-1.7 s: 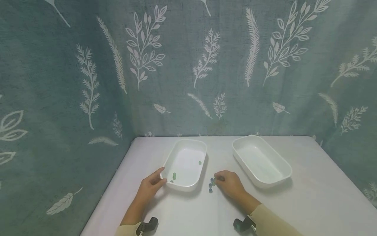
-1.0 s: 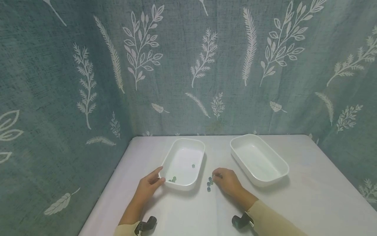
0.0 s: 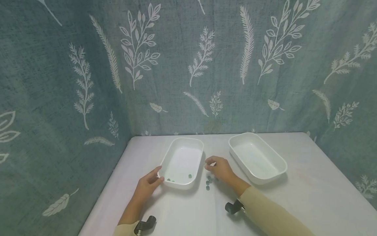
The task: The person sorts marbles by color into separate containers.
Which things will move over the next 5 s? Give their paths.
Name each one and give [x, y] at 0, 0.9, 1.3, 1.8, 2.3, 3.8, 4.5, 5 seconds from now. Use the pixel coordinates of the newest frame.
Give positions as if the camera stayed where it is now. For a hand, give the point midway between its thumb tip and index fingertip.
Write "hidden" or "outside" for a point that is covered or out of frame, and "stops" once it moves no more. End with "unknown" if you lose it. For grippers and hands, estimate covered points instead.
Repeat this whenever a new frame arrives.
green glass marble: [206, 164] [202, 155] [201, 154] [201, 153] [200, 153] [178, 156] stops
right hand: [200, 163] [197, 154] [196, 153] [195, 152] [195, 152] [203, 160] [207, 167] [206, 169]

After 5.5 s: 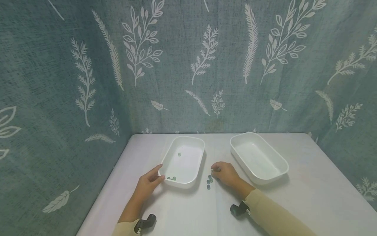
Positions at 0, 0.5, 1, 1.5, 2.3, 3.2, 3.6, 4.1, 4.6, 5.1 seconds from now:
green glass marble: [212, 171] [211, 171] [212, 167] [211, 165] [207, 160] [205, 154] [203, 152] [203, 151] stops
right hand: [206, 170] [206, 169] [206, 167] [206, 164] [201, 159] [199, 153] [197, 151] [197, 149] stops

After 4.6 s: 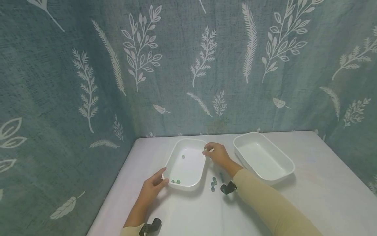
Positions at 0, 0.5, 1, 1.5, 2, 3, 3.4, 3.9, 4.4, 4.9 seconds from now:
green glass marble: [204, 151] [203, 150] [204, 148] [195, 154] stops
right hand: [199, 150] [199, 150] [199, 149] [199, 150] [204, 151] [211, 166] [213, 171] [212, 175] [210, 178] [209, 180]

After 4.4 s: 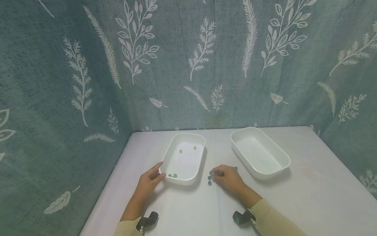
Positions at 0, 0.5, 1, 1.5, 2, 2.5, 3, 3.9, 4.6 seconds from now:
green glass marble: [212, 176] [211, 175] [211, 174] [212, 174] [213, 172] [212, 170] [211, 167] [206, 162] [199, 158]
right hand: [207, 173] [206, 174] [206, 174] [207, 173] [208, 170] [207, 169] [205, 166] [200, 160] [194, 157]

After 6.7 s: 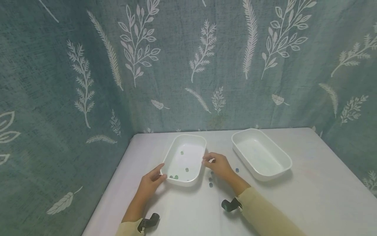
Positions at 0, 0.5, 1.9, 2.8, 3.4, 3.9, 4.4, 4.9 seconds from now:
left hand: [161, 168] [161, 168] [160, 163] [183, 177] [205, 189] [210, 184] [208, 179] [212, 174]
right hand: [198, 160] [206, 160] [240, 166] [279, 156] [276, 153] [282, 157] [281, 160] [281, 160]

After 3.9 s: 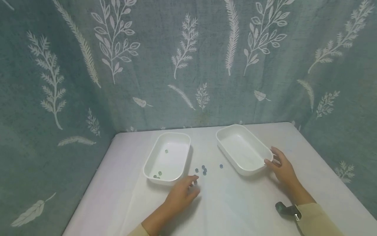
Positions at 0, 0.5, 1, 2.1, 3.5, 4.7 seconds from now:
blue glass marble: [204, 173] [204, 173] [204, 173] [209, 165] [212, 163] [219, 152]
left hand: [194, 182] [192, 177] [196, 172] [205, 164] [210, 163] [216, 151]

